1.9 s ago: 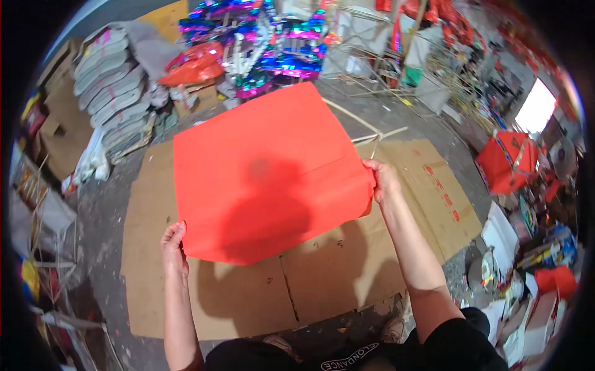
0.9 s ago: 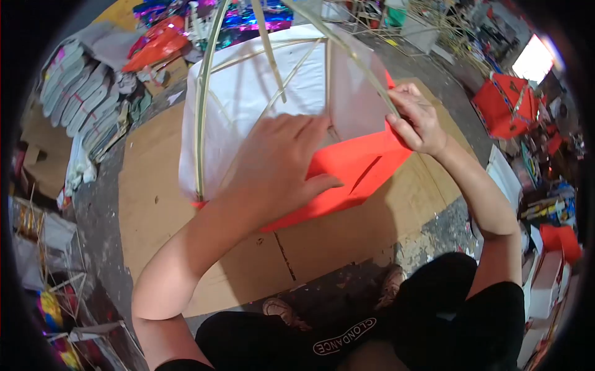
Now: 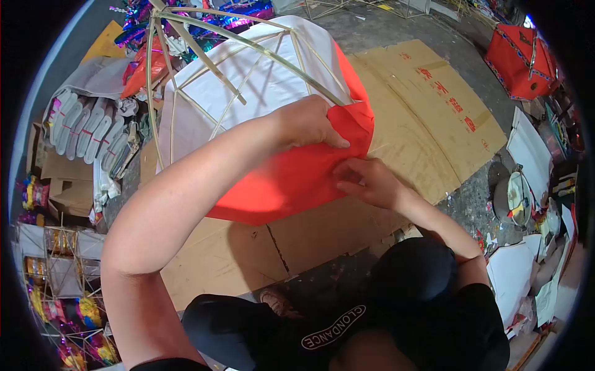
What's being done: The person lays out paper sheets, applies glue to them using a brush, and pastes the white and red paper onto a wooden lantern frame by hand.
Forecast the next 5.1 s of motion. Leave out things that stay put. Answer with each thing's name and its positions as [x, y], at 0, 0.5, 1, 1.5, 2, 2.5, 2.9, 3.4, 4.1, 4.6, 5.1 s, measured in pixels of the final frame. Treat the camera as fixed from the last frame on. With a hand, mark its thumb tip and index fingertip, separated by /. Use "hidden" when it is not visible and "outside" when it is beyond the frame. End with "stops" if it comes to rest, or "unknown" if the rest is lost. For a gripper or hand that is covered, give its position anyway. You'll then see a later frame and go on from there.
bamboo lantern frame covered in red paper: [270, 125] [266, 113] [265, 119] [242, 118] [234, 117] [224, 123] [226, 136] [198, 147] [248, 118] [264, 114] [260, 115]
left hand: [342, 148]/[343, 133] [285, 163]/[278, 136] [214, 169]/[215, 163] [198, 222]/[198, 199] [186, 216]/[191, 194] [203, 198]/[207, 174] [211, 195]/[214, 187] [208, 202]/[210, 182] [202, 178]/[201, 162] [228, 190]/[234, 169] [227, 173]/[230, 159]
right hand: [341, 189]/[339, 175] [353, 196]/[351, 184] [348, 146]/[341, 137] [363, 150]/[341, 128] [357, 144]/[338, 135] [317, 135]/[309, 122] [308, 160]/[309, 148] [129, 100]/[139, 81] [293, 14]/[292, 7] [390, 125]/[372, 105] [385, 116]/[369, 105]

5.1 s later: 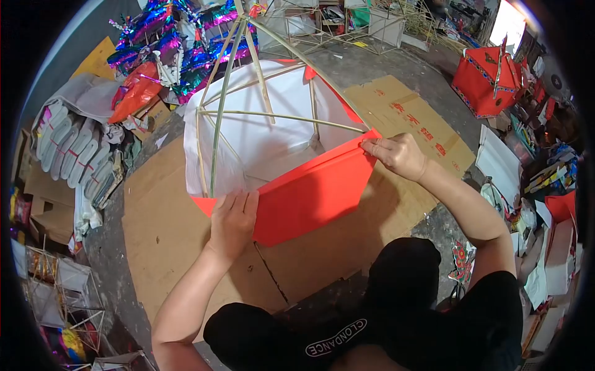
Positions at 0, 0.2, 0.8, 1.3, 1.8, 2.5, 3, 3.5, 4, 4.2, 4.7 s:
bamboo lantern frame covered in red paper: [282, 153] [279, 153] [279, 153] [286, 149] [248, 163] [240, 176] [246, 181] [233, 181] [227, 181] [228, 181] [196, 196]
left hand: [250, 205]/[254, 192] [250, 202]/[252, 199] [284, 194]/[286, 173] [294, 182]/[300, 172] [196, 191]/[204, 186] [292, 259]/[295, 237] [281, 268]/[285, 249] [280, 265]/[280, 251] [287, 250]/[285, 236] [290, 236]/[288, 223] [297, 215]/[291, 198]
right hand: [380, 154]/[368, 145] [377, 156]/[365, 148] [360, 158]/[363, 154] [361, 158]/[367, 152] [349, 139]/[333, 132] [298, 225]/[286, 222] [274, 223]/[269, 216] [287, 228]/[282, 227] [281, 226]/[287, 216] [296, 158]/[307, 156] [164, 126]/[168, 105]

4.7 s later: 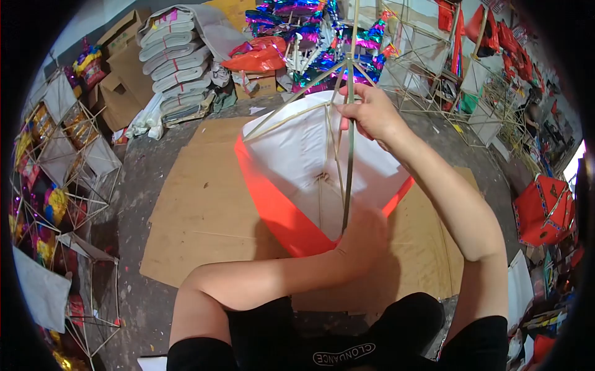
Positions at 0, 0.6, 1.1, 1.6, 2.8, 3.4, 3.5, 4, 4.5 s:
bamboo lantern frame covered in red paper: [321, 172] [359, 176] [389, 180] [400, 184] [394, 186] [383, 179] [378, 183] [405, 185] [419, 189]
left hand: [380, 233]/[383, 218] [268, 220]/[256, 167] [334, 233]/[349, 198] [353, 196]/[362, 183] [373, 216]/[381, 209] [375, 215]/[372, 212] [377, 218]/[376, 211] [332, 211]/[347, 167] [357, 214]/[369, 185]
right hand: [337, 107]/[339, 94] [397, 74]/[394, 70] [476, 208]/[480, 195] [450, 214]/[453, 209] [438, 221]/[430, 207] [427, 184]/[433, 161] [396, 134]/[407, 115] [454, 130]/[449, 121] [471, 224]/[478, 200]

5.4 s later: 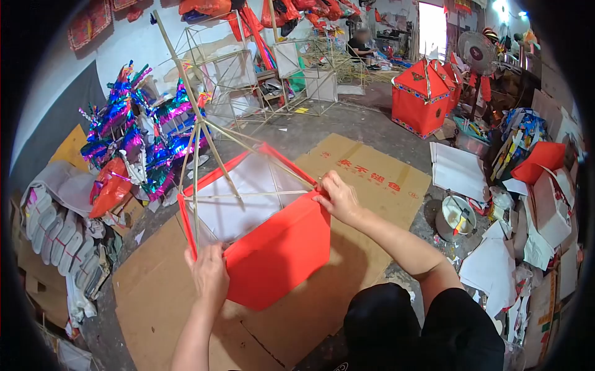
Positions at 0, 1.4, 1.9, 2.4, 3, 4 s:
bamboo lantern frame covered in red paper: [258, 223] [254, 232] [250, 234] [252, 233] [252, 231] [195, 265]
left hand: [220, 257]/[221, 247] [243, 263]/[242, 256] [224, 276]/[221, 273] [222, 279]/[216, 272] [230, 276]/[230, 269] [131, 270]/[137, 275]
right hand: [316, 199]/[322, 191] [270, 244]/[266, 242] [318, 213]/[320, 209] [316, 192]/[314, 186] [307, 176]/[307, 179] [160, 285]/[134, 249]

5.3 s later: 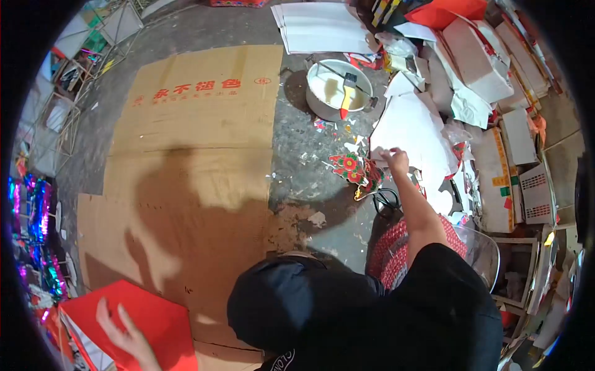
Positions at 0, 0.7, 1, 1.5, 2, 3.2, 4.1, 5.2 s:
red and white tapered paper sheet: [414, 139] [364, 136] [287, 167] [224, 209] [219, 212] [222, 215] [217, 217] [227, 214]
glue brush with yellow and red handle: [347, 96] [347, 96] [347, 96] [333, 85] [191, 161] [239, 158] [208, 281] [257, 192]
left hand: [117, 309]/[104, 299] [294, 180]/[287, 175] [244, 189]/[244, 188] [196, 243]/[196, 241] [198, 246]/[197, 246] [213, 279]/[213, 280] stops
right hand: [381, 154]/[392, 153] [339, 169]/[340, 159] [349, 122]/[337, 106] [333, 85]/[332, 84] [193, 162]/[192, 162] [247, 147]/[247, 146] [227, 274]/[221, 274] [275, 193]/[270, 189]

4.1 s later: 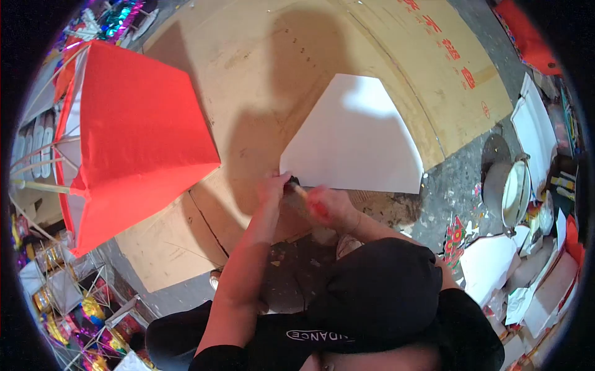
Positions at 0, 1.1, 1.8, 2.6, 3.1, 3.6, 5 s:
red and white tapered paper sheet: [355, 141] [356, 145] [407, 117] hidden [28, 242] [31, 212] [34, 228]
glue brush with yellow and red handle: [305, 195] [441, 196] [534, 248] hidden hidden hidden hidden
left hand: [288, 171]/[287, 173] [285, 174]/[282, 174] [398, 122]/[394, 117] unknown
right hand: [318, 202]/[316, 197] [433, 205]/[436, 200] [411, 161]/[441, 124] unknown

